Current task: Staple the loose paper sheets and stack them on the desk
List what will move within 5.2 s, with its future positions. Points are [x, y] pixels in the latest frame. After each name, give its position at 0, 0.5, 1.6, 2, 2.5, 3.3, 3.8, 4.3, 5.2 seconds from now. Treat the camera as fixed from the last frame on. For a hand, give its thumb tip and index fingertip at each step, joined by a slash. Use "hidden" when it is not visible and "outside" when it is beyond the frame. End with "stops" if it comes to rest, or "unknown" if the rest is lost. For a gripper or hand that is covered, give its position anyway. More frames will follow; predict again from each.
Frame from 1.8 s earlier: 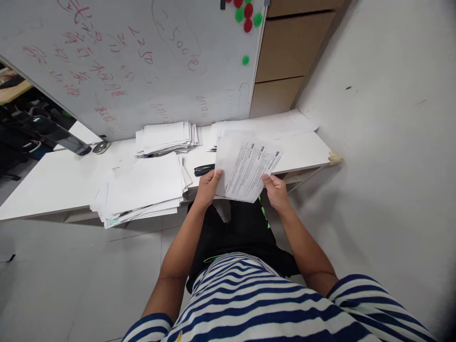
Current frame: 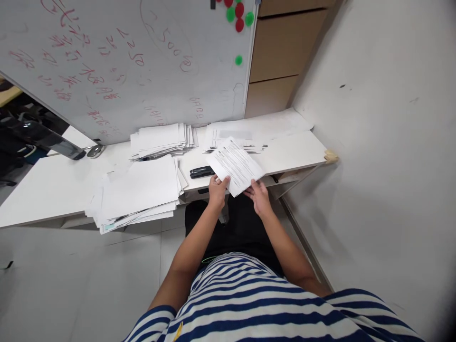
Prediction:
small printed text sheets: [235, 167] [248, 183] [231, 186] [230, 187] [260, 167] [161, 140] stops
small blank white sheets: hidden hidden hidden hidden hidden [232, 137] [227, 137] [231, 136] [219, 137]
left hand: [229, 175]/[222, 173] [208, 175]/[206, 166] [219, 155]/[216, 164] [213, 151]/[211, 162] [204, 168]/[203, 174] [213, 173]/[204, 172] [212, 173]/[203, 172] [212, 173]/[203, 172] [207, 164]/[195, 156]
right hand: [252, 179]/[252, 175] [265, 195]/[263, 191] [249, 186]/[247, 187] [246, 192]/[244, 190] [282, 173]/[280, 172] [175, 134]/[177, 139] [223, 144]/[231, 133] [232, 141]/[237, 140] [242, 141]/[245, 146]

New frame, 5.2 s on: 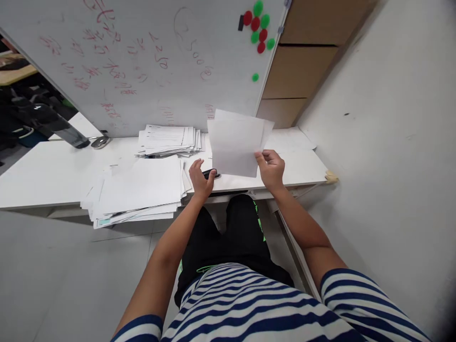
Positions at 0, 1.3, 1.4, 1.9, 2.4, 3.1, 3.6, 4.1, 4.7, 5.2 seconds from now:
small blank white sheets: [237, 144] [242, 158] [239, 163] [240, 172] [238, 165] [250, 173] [249, 184] [234, 189] [234, 190] [246, 187]
left hand: [217, 168]/[205, 159] [235, 162]/[231, 161] [234, 164]/[230, 164] [234, 170]/[228, 166] [232, 167]/[225, 165] [238, 177]/[231, 173] [213, 178]/[210, 173] [213, 173]/[209, 166] [228, 162]/[221, 159] [219, 181]/[212, 175]
right hand: [257, 151]/[257, 156] [243, 164]/[243, 163] [243, 168]/[243, 168] [247, 176]/[249, 172] [245, 176]/[247, 172] [254, 191]/[252, 191] [263, 197]/[260, 199] [249, 194]/[247, 194] [249, 195]/[247, 196] [264, 187]/[263, 190]

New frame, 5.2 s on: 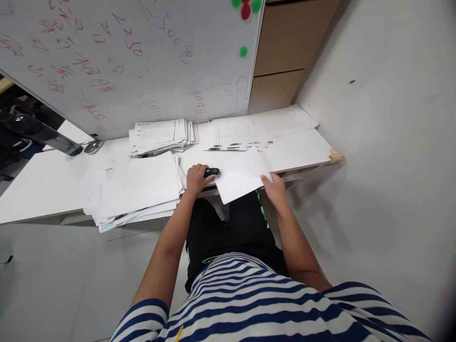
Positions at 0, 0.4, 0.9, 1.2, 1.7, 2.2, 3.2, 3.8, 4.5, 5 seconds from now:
small blank white sheets: [242, 178] [253, 169] [181, 142] [158, 135] stops
small sheets with printed tables: [234, 131] [234, 131] [234, 131] [234, 131] [229, 130] [235, 123] [233, 129] [232, 150] [244, 163] [237, 172]
right hand: [262, 176]/[261, 179] [272, 177]/[271, 181] [198, 142]/[198, 145] [166, 133]/[171, 134] [225, 143]/[235, 132] [243, 139]/[244, 132] [237, 142]/[238, 134] [246, 164]/[238, 153] [250, 180]/[246, 173] [247, 184]/[240, 176]

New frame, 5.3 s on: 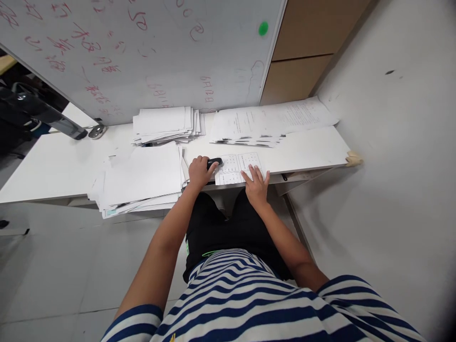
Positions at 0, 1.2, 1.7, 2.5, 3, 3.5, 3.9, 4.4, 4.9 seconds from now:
small sheets with printed tables: [238, 168] [253, 153] [210, 141] [165, 123] stops
large printed document sheets: [254, 122] [254, 122] [254, 122] [254, 122] [249, 122] [246, 121] [246, 129] [266, 163] [266, 162]
left hand: [216, 162]/[209, 162] [209, 160]/[208, 165] [211, 160]/[209, 165] [213, 162]/[209, 165] [212, 161]/[208, 164] [212, 161]/[207, 164] [215, 163]/[209, 155] [246, 160]/[242, 159] [243, 161]/[239, 162]
right hand: [249, 180]/[241, 173] [273, 154]/[266, 143] [227, 138]/[220, 127] [211, 127]/[216, 114] [241, 129]/[245, 124] [249, 120]/[245, 121] [257, 141]/[253, 134] [274, 145]/[273, 140] [301, 124]/[300, 123]

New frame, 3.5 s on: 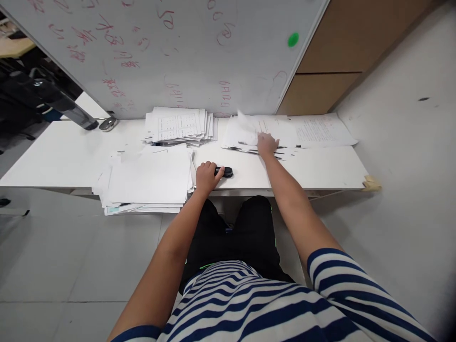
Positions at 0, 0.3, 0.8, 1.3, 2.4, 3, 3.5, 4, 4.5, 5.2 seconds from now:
black stapler: [222, 172] [220, 170] [213, 169] [213, 169] [213, 169] [213, 169] [213, 169] [213, 169] [219, 167] [218, 168]
large printed document sheets: [262, 130] [264, 140] [278, 177] [277, 175] [278, 178] [301, 154] [277, 155] [280, 159] [291, 195] [258, 200]
left hand: [222, 167]/[217, 170] [227, 173]/[221, 162] [259, 171]/[254, 169] [255, 171]/[250, 171] [256, 171]/[252, 170] [266, 161]/[257, 156] [252, 159]/[245, 155] [256, 161]/[250, 157] [221, 174]/[220, 166] [220, 176]/[219, 168]
right hand: [265, 129]/[260, 129] [275, 155]/[270, 146] [290, 159]/[289, 153] [319, 139]/[317, 137] [281, 195]/[285, 184] [313, 173]/[314, 169] [306, 171]/[301, 169] [305, 179]/[302, 176] [319, 217]/[317, 211] [290, 212]/[286, 207]

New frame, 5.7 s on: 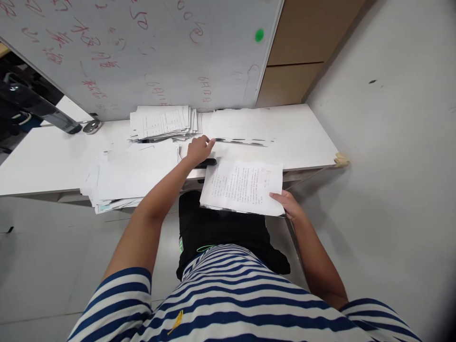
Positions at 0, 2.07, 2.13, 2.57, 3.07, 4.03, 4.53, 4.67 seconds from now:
large printed document sheets: [242, 186] [141, 172] stops
small curled printed sheets: [235, 124] [235, 124] [235, 124] [235, 124] [231, 120] [233, 124] [230, 121] [238, 113]
left hand: [215, 143]/[210, 146] [208, 156]/[206, 159] stops
right hand: [269, 193]/[267, 190] [196, 143]/[195, 136] [209, 136]/[211, 129] [233, 129]/[244, 120] [239, 126]/[242, 126] [238, 126]/[247, 119] [247, 126]/[247, 121] [249, 124]/[248, 119]

